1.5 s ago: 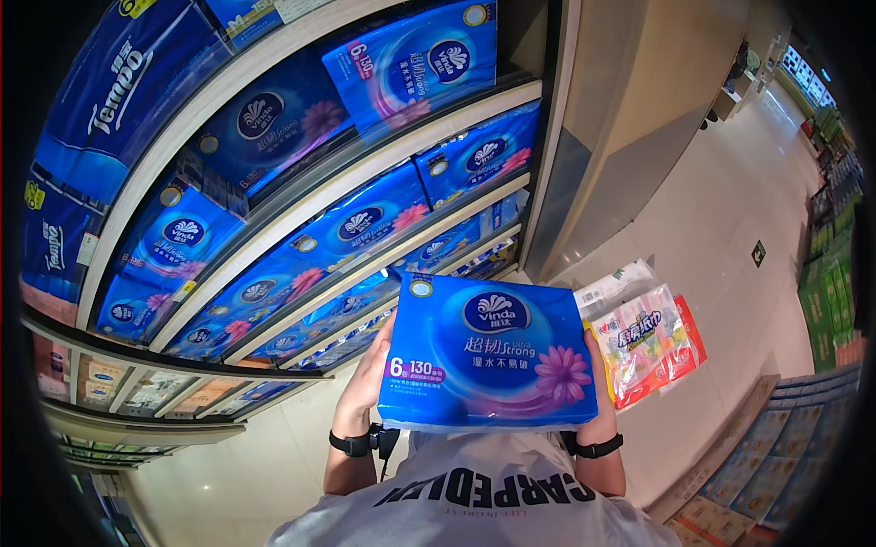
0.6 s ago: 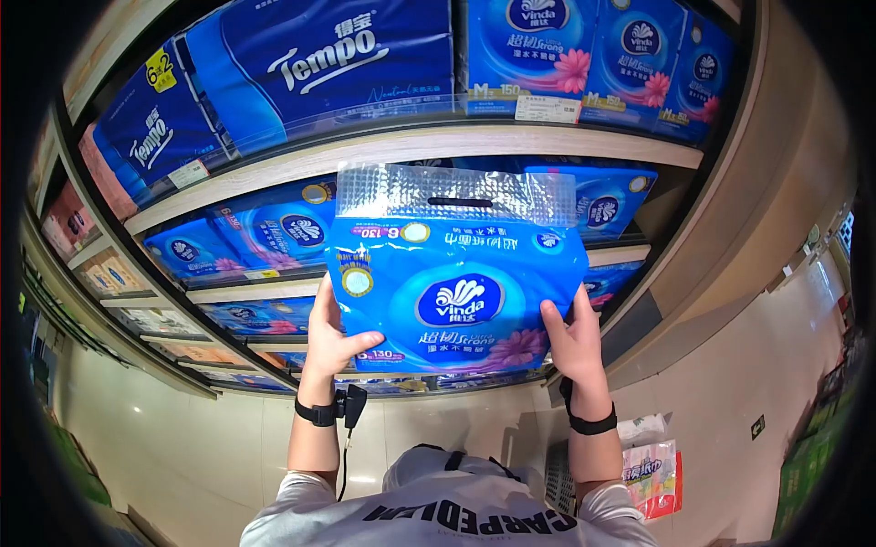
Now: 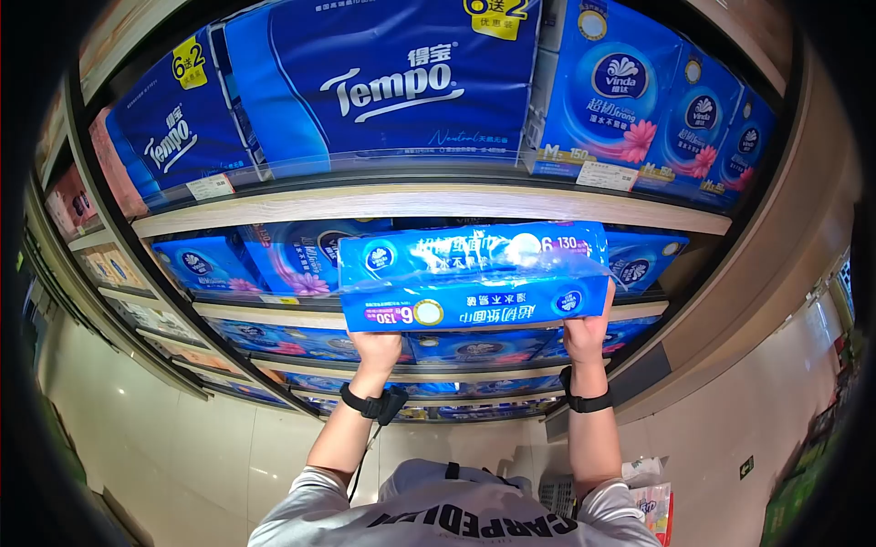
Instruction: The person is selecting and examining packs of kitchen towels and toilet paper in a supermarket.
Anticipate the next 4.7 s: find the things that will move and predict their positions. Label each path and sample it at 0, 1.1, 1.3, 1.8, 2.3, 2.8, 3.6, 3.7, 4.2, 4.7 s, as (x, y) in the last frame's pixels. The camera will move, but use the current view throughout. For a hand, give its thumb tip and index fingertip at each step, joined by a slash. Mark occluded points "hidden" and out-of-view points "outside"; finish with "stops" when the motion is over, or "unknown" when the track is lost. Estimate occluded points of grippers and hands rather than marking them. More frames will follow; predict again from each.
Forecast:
blue Vinda tissue pack: (474, 276) (493, 284) (498, 259) (480, 261) (486, 261) (475, 264) stops
blue Vinda tissue pack: (304, 256) (304, 256) (304, 256) (321, 257) (328, 260) (324, 262) stops
shopping basket cart with yellow handle: (602, 499) (602, 499) (602, 499) (602, 499) (602, 499) (602, 499) (602, 499) (602, 499) (615, 508) (646, 532)
left hand: (399, 307)/(387, 292) (434, 308)/(425, 291) (434, 292)/(398, 262) (371, 232)/(350, 207) (322, 224)/(313, 204) (312, 222)/(312, 216) (428, 411)/(428, 401) (437, 444)/(438, 435) (529, 509)/(549, 491) (585, 522)/(591, 514)
right hand: (561, 308)/(590, 268) (579, 333)/(592, 297) (578, 286)/(585, 266) (483, 267)/(495, 255) (411, 267)/(401, 235) (530, 281)/(537, 267) (617, 383)/(631, 372) (591, 454)/(614, 444) (578, 540)/(595, 541) (582, 538)/(586, 540)

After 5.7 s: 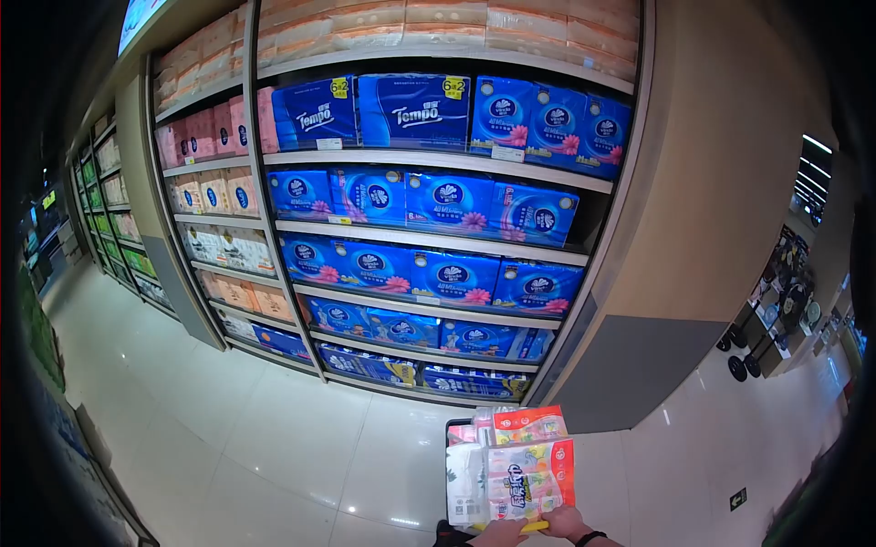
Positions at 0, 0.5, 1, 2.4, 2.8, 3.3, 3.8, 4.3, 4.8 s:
shopping basket cart with yellow handle: (500, 476) (523, 420) (449, 377) (167, 302) (163, 313) (106, 288) (95, 280) (93, 266) (85, 264)
left hand: (524, 538)/(526, 527) (554, 501)/(549, 497) (506, 462)/(496, 451) (208, 381)/(203, 376) (170, 358)/(162, 356) (138, 339)/(136, 343) (123, 318)/(122, 322) (115, 304)/(114, 308) (104, 294)/(102, 297)
right hand: (537, 528)/(543, 519) (558, 490)/(555, 480) (512, 436)/(509, 434) (216, 368)/(213, 366) (168, 349)/(166, 344) (143, 338)/(146, 338) (128, 318)/(132, 318) (119, 304)/(121, 305) (108, 294)/(110, 294)

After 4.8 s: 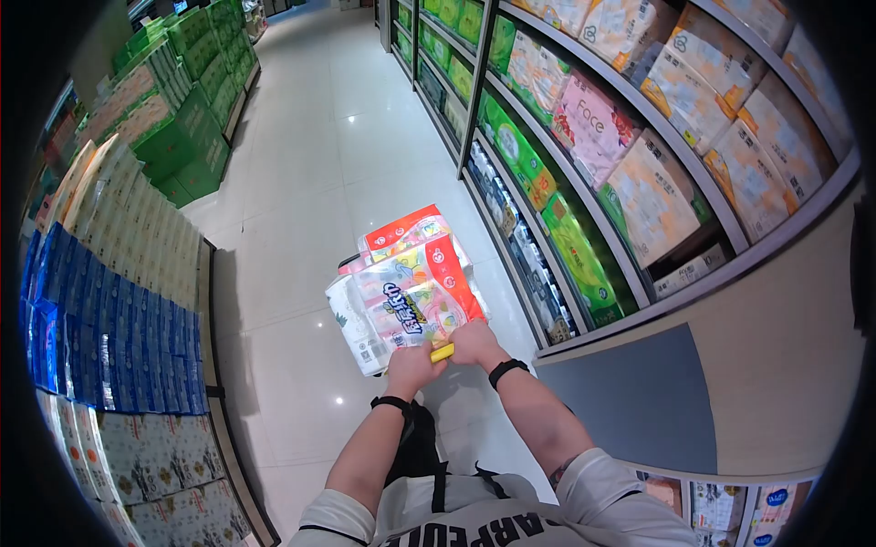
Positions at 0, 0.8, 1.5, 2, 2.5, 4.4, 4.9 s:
shopping basket cart with yellow handle: (408, 294) (356, 135) (343, 80) (347, 51) (353, 30) hidden hidden
left hand: (445, 361)/(429, 354) (351, 172)/(346, 169) (339, 99)/(335, 95) (344, 65)/(341, 62) (349, 43)/(346, 42) unknown
right hand: (456, 356)/(461, 351) (361, 170)/(366, 171) (345, 101)/(351, 102) (348, 65)/(353, 65) (351, 37)/(353, 37) unknown

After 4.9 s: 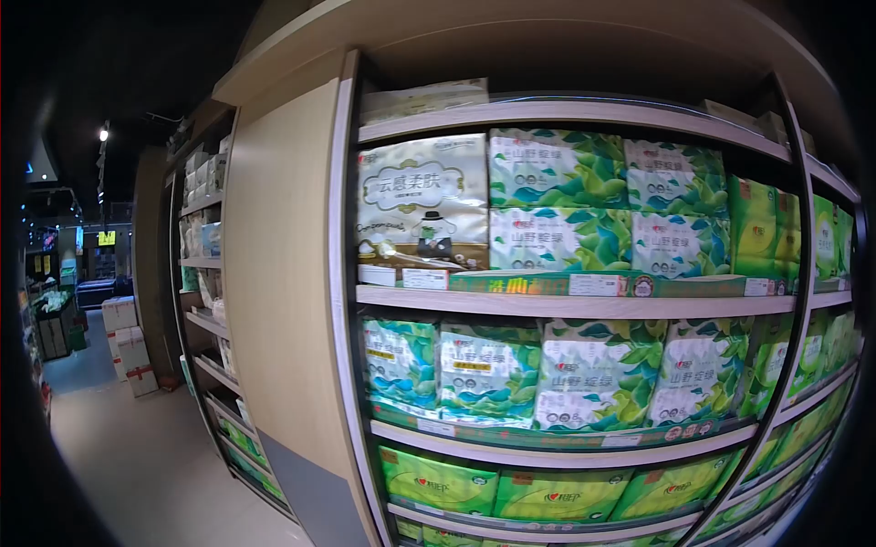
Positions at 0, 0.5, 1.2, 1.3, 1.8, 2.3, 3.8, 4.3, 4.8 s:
shopping basket cart with yellow handle: hidden outside (194, 498) (188, 490) (164, 460) (155, 442) (159, 429) stops
red and white kitchen towel pack: outside outside outside outside (152, 436) (145, 421) (156, 388) (181, 371) (201, 380)

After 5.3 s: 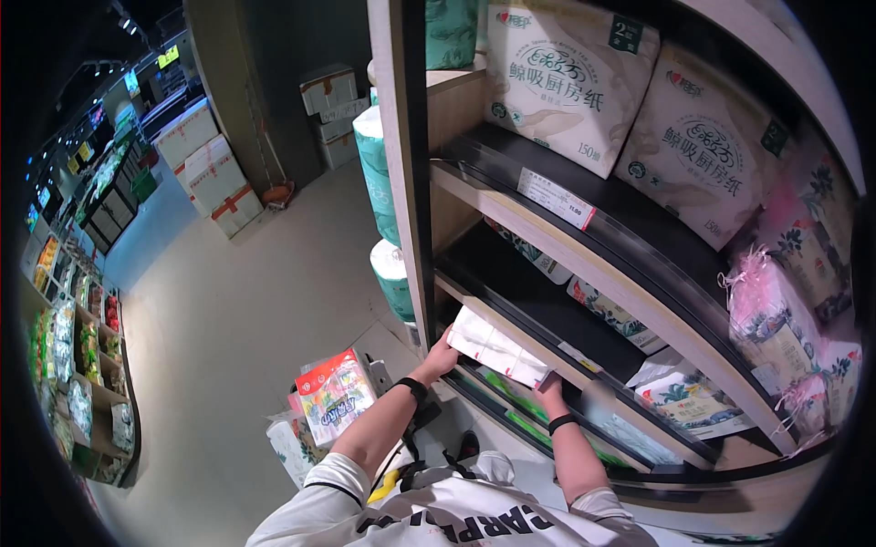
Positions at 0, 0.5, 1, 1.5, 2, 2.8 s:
red and white kitchen towel pack: (498, 347) (479, 330) (475, 318) stops
red and white kitchen towel pack: (337, 397) (337, 397) (334, 399) (322, 395) (308, 389) (488, 428)
left hand: (464, 342)/(463, 323) (418, 372)/(422, 368) (313, 428)/(298, 424) (326, 427)/(319, 420) (315, 412)/(285, 371) (429, 444)/(429, 390)
right hand: (527, 379)/(534, 361) (505, 339)/(516, 332) (450, 384)/(462, 374) (357, 403)/(372, 384) (330, 397)/(322, 371) (498, 473)/(521, 437)

